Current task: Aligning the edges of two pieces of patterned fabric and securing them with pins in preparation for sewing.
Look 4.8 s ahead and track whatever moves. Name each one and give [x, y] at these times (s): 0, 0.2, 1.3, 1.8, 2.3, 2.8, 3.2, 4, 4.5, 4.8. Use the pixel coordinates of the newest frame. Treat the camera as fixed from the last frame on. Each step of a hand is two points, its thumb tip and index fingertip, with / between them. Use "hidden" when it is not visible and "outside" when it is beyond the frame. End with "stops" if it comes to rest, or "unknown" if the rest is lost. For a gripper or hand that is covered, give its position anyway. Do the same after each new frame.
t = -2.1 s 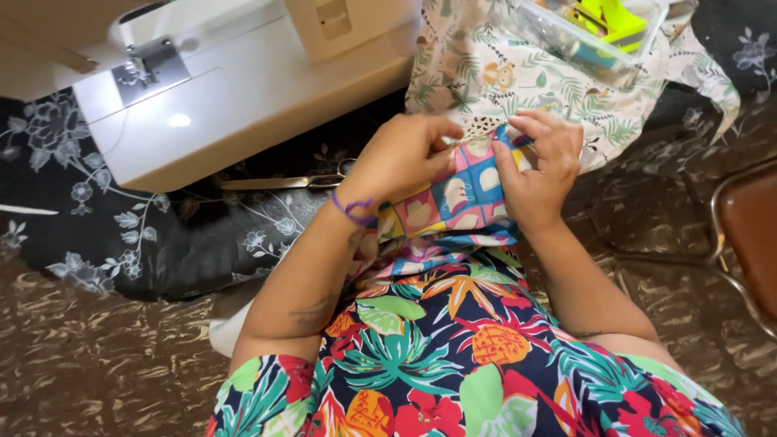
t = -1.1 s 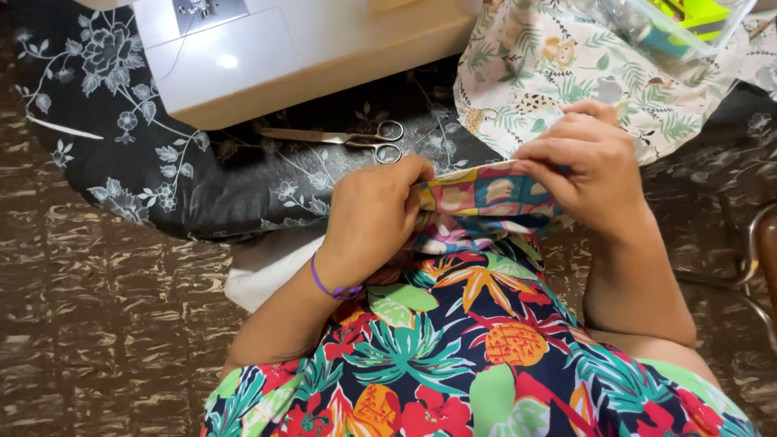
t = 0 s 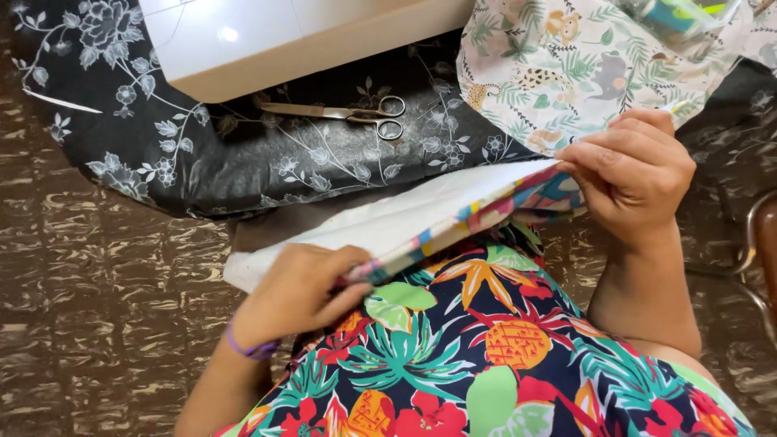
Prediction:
colorful checkered fabric with white backing layer: [437, 221] [418, 234] [471, 211] [462, 200] [457, 203] [455, 185] [455, 179] [483, 167] stops
left hand: [367, 287]/[362, 279] [303, 334]/[266, 342] [454, 220]/[436, 207] [431, 226]/[431, 235] [424, 204]/[421, 201] [422, 181]/[408, 176] [417, 173]/[394, 168] [478, 139]/[471, 148] [465, 143]/[452, 141] [458, 153]/[447, 149]
right hand: [558, 160]/[561, 157] [562, 150]/[566, 147] [558, 163]/[551, 159] [546, 147]/[546, 145] [543, 152]/[545, 148] [537, 124]/[543, 124] [535, 120]/[537, 123] [532, 100]/[530, 109] [530, 90]/[527, 99] [531, 91]/[529, 102]

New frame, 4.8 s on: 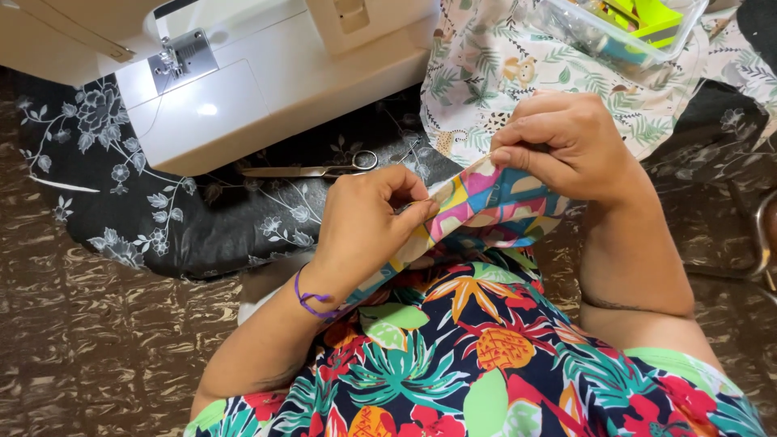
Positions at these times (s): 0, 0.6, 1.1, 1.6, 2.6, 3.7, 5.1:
colorful checkered fabric with white backing layer: [455, 216] [432, 252] [450, 282] [462, 241] [460, 256] [453, 286] [476, 211]
left hand: [432, 206]/[421, 202] [387, 260]/[384, 253] [383, 268]/[380, 260] [409, 189]/[379, 222] [406, 226]/[405, 220] [421, 260]/[408, 229] [460, 184]/[450, 189]
right hand: [493, 145]/[493, 153] [501, 175]/[504, 170] [597, 152]/[617, 152] [560, 150]/[588, 142] [566, 161]/[593, 155] [558, 189]/[583, 184] [546, 140]/[549, 144]

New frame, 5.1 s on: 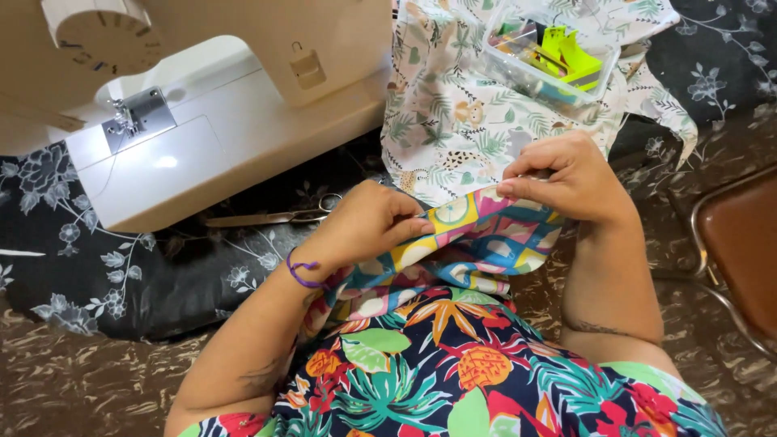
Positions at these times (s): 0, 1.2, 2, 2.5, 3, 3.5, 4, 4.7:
colorful checkered fabric with white backing layer: [443, 249] [430, 245] [428, 246] [428, 246] [426, 247] [400, 254] [409, 247] [405, 253]
sewing pin: hidden hidden hidden hidden hidden hidden [464, 186] [422, 217]
left hand: [426, 224]/[418, 228] [419, 223]/[404, 232] [417, 221]/[402, 230] [417, 220]/[395, 230] [415, 221]/[397, 230] [411, 221]/[406, 227] [376, 222]/[375, 215] [368, 233]/[369, 228]
right hand: [499, 181]/[503, 184] [470, 57]/[519, 77] [480, 53]/[526, 86] [487, 92]/[525, 85] [509, 88]/[515, 72] [454, 204]/[450, 211] [473, 187]/[495, 187] [426, 213]/[444, 216]

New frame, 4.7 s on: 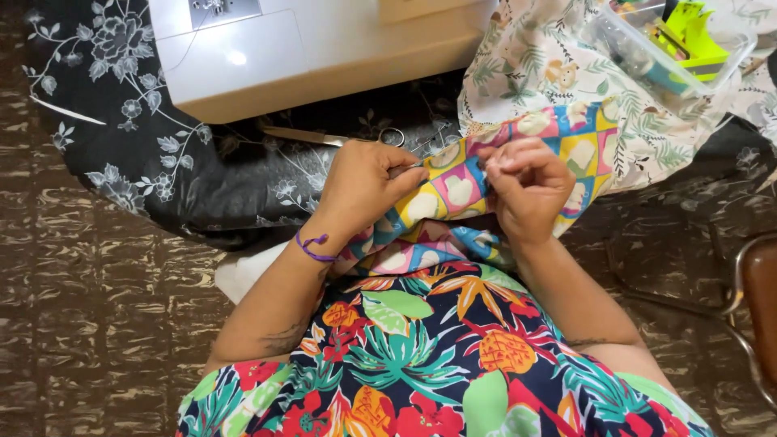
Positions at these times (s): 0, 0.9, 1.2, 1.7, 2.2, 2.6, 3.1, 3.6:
left hand: [422, 171]/[423, 167] [430, 183]/[442, 174] [435, 190]/[444, 180] [435, 191]/[446, 179] [431, 187]/[442, 176] [432, 172]/[433, 160] [449, 171]/[460, 161] [441, 172]/[463, 161]
right hand: [488, 163]/[507, 171] [467, 169]/[484, 178] [469, 173]/[486, 182] [464, 172]/[480, 182] [465, 159]/[466, 162] [469, 151]/[465, 157] [471, 150]/[470, 159] [476, 156]/[474, 161]

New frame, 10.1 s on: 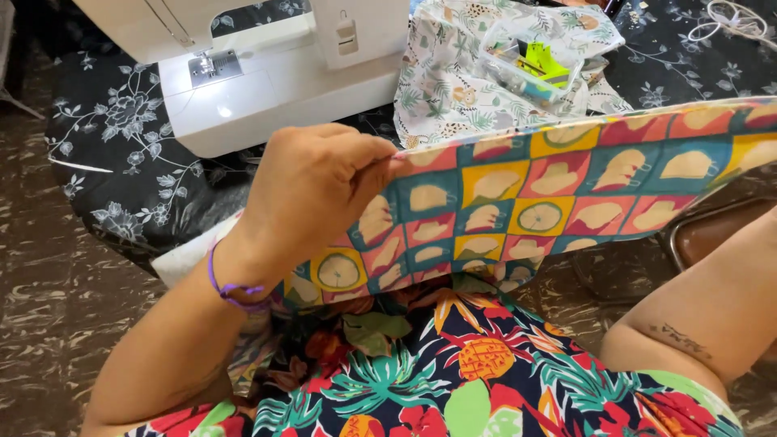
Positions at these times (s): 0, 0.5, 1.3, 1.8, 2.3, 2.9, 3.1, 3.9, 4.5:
colorful checkered fabric with white backing layer: [480, 206] [463, 188] [439, 216] [434, 225] [444, 234] [458, 238] [460, 228] [449, 222] [449, 225]
left hand: [403, 161]/[397, 159] [391, 131]/[376, 133] [381, 167]/[369, 162] [414, 194]/[380, 169] [425, 185]/[392, 210] [442, 209]/[422, 225] [444, 202]/[424, 218] stops

